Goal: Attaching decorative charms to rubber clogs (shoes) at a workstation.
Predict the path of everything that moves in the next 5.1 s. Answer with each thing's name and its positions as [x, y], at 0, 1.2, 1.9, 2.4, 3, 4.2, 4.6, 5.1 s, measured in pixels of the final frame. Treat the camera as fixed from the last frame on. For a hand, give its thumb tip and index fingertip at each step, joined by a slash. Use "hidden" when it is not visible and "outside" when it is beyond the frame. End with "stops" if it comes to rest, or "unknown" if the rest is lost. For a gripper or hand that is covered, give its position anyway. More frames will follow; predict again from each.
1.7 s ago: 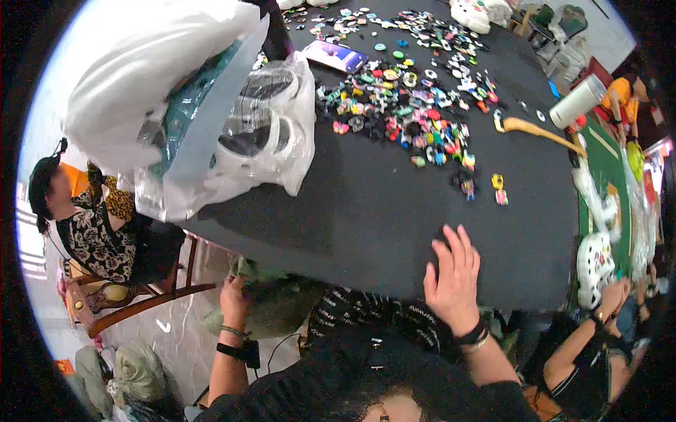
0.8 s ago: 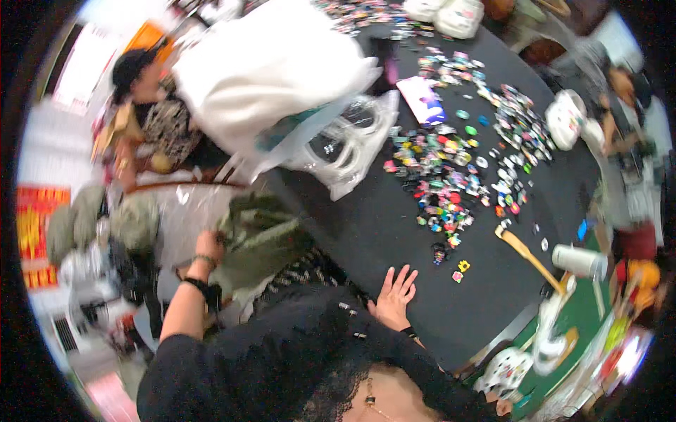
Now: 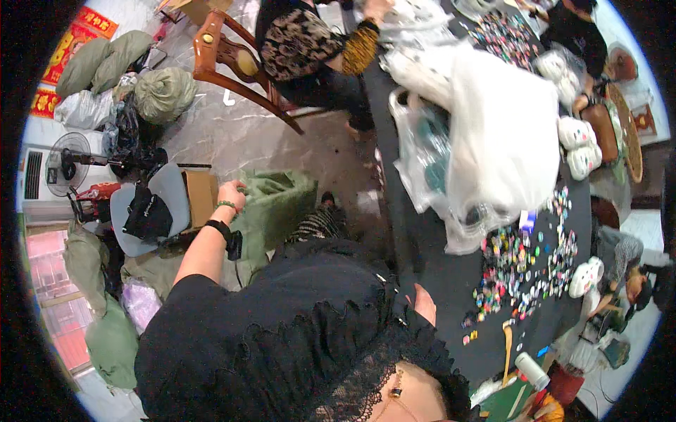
empty green woven sack: [269, 211] [236, 187] [241, 151] [289, 122] [297, 170] [168, 387] [190, 402] outside
left hand: [240, 196]/[246, 187] [211, 222]/[214, 214] [223, 133]/[232, 133] [250, 107]/[260, 107] [318, 126]/[327, 132] [142, 348]/[135, 350] [199, 387]/[215, 403] [225, 390]/[227, 397]
right hand: [406, 297]/[419, 284] [371, 220]/[375, 220] [297, 339]/[299, 344] [273, 297]/[271, 302] [242, 246]/[243, 247] [193, 333]/[199, 345] [188, 375]/[191, 382] [201, 396]/[208, 409]

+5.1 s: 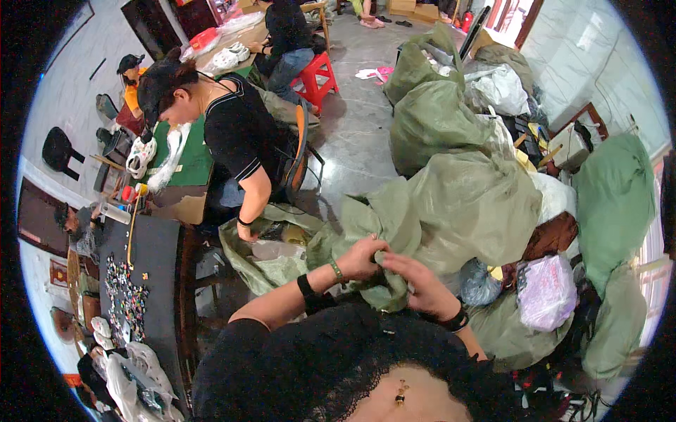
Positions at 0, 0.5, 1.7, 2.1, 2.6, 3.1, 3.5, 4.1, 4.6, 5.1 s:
empty green woven sack: [380, 232] [393, 158] [308, 78] [304, 106] [313, 96] [371, 122] stops
large filled pale green woven sack: [473, 209] [473, 209] [473, 209] [473, 209] [473, 209] [473, 209] [473, 209] [462, 229] [463, 235] [450, 200]
left hand: [379, 268]/[385, 250] [387, 163]/[385, 149] [300, 70]/[292, 66] [285, 99]/[276, 100] [300, 99]/[294, 98] [359, 137]/[357, 129] [384, 169]/[389, 162] [477, 179]/[468, 171] [487, 134]/[493, 140] [455, 78]/[461, 83]
right hand: [397, 292]/[387, 267] [475, 221]/[473, 209] [449, 171]/[451, 166] [445, 178]/[448, 175] [449, 191]/[453, 187] [485, 231]/[500, 227] [485, 202]/[502, 205] [441, 237]/[441, 237] [455, 267]/[453, 264] [484, 202]/[499, 202]

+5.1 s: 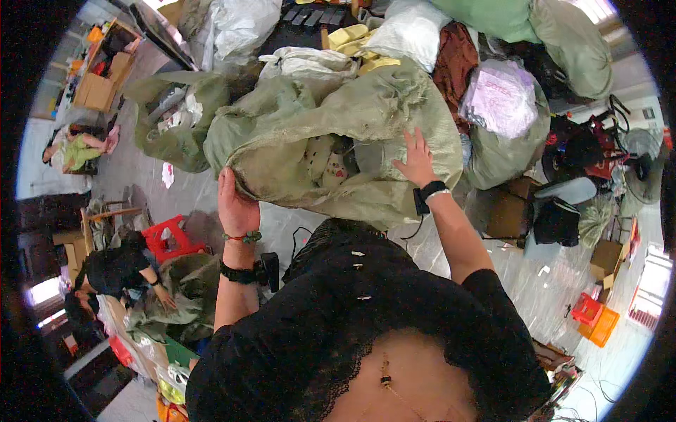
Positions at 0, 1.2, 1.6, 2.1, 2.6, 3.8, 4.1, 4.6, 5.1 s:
large filled pale green woven sack: [349, 148] [389, 158] [395, 165] [407, 196] [423, 205] [467, 283] [472, 275] [491, 294] [504, 330]
left hand: [226, 170]/[236, 157] [383, 247]/[373, 251] [400, 254]/[395, 258] [426, 288]/[424, 289] [468, 285]/[465, 285] [518, 337]/[513, 336] [519, 323]/[515, 322] [534, 336]/[531, 334] [545, 348]/[542, 346]
right hand: [398, 160]/[407, 139] [482, 174]/[484, 168] [488, 186]/[481, 180] [506, 211]/[498, 211] [514, 190]/[504, 190] [549, 277]/[544, 271] [547, 269]/[542, 268] [553, 289]/[549, 286] [567, 325]/[563, 322]

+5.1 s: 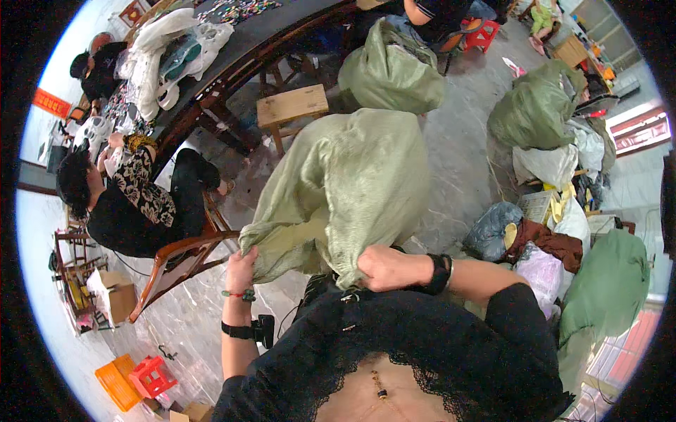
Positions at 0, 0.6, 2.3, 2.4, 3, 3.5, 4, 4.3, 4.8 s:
large filled pale green woven sack: [343, 190] [368, 180] [244, 241] [242, 240] [261, 171] [265, 180] [267, 182] [283, 180] [282, 197]
small wooden stool: [293, 107] [293, 107] [293, 107] [293, 107] [293, 107] [293, 107] [293, 107] [293, 107] [279, 119]
left hand: [257, 246]/[262, 245] [329, 253]/[325, 256] [228, 346]/[233, 339] [232, 346]/[237, 341] [249, 289]/[250, 283] [279, 278]/[277, 284] [299, 294]/[295, 303] [324, 291]/[323, 297] [337, 280]/[337, 288]
right hand: [356, 279]/[366, 270] [412, 211]/[418, 203] [292, 266]/[283, 254] [294, 262]/[284, 250] [295, 163]/[291, 167] [293, 189]/[298, 185] [304, 119]/[311, 115] [314, 85]/[318, 86] [303, 115]/[315, 120]

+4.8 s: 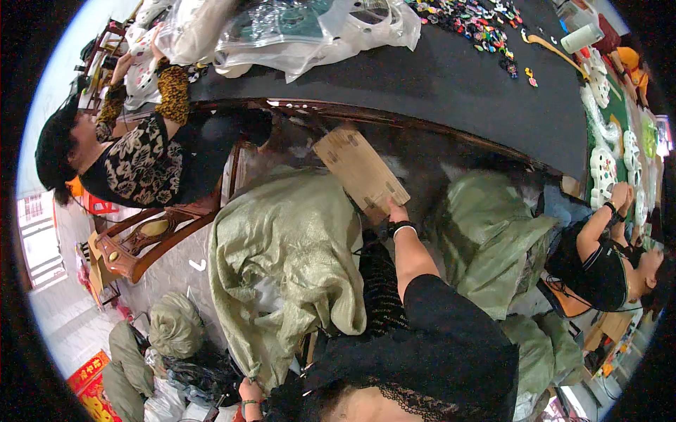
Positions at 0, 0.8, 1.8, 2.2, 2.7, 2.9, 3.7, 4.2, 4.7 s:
large filled pale green woven sack: [285, 258] [280, 267] [227, 359] [216, 343] [243, 297] [225, 293] [210, 304] [199, 290] [198, 274]
small wooden stool: [361, 174] [411, 192] [407, 180] stops
left hand: [256, 382]/[252, 383] [247, 377]/[245, 374] [261, 364]/[260, 358] [240, 356]/[239, 349] [250, 364]/[250, 358] [243, 351]/[242, 345] [233, 346]/[233, 340] [215, 315]/[215, 309] [220, 313]/[222, 305]
right hand: [384, 197]/[391, 206] [446, 205]/[456, 201] [283, 294]/[285, 293] [264, 254]/[279, 237] [323, 221]/[328, 209] [287, 177]/[303, 181] [293, 178]/[294, 182] [293, 153]/[289, 163] [286, 169]/[285, 176]

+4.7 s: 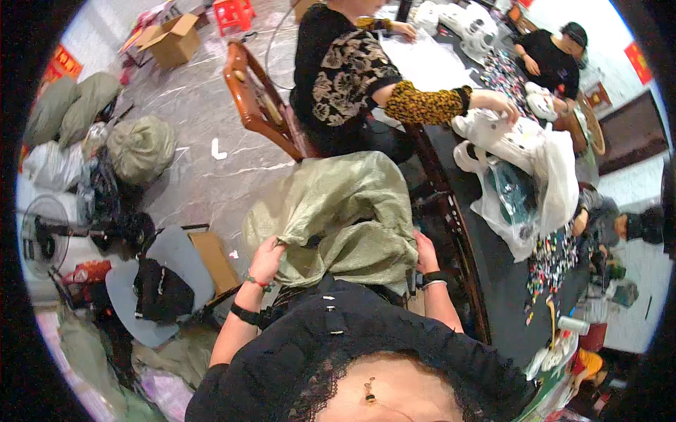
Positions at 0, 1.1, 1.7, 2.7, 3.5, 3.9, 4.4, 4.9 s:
large filled pale green woven sack: [338, 222] [387, 222] [358, 226] [341, 252] [398, 341] hidden hidden hidden
left hand: [284, 245]/[287, 241] [286, 205]/[291, 202] [263, 179]/[264, 183] [267, 171]/[255, 165] [369, 378]/[374, 372] outside outside outside
right hand: [415, 232]/[406, 232] [460, 227]/[455, 231] [421, 254]/[427, 245] [283, 400]/[281, 398] [268, 415]/[266, 411] outside/[265, 421] outside outside

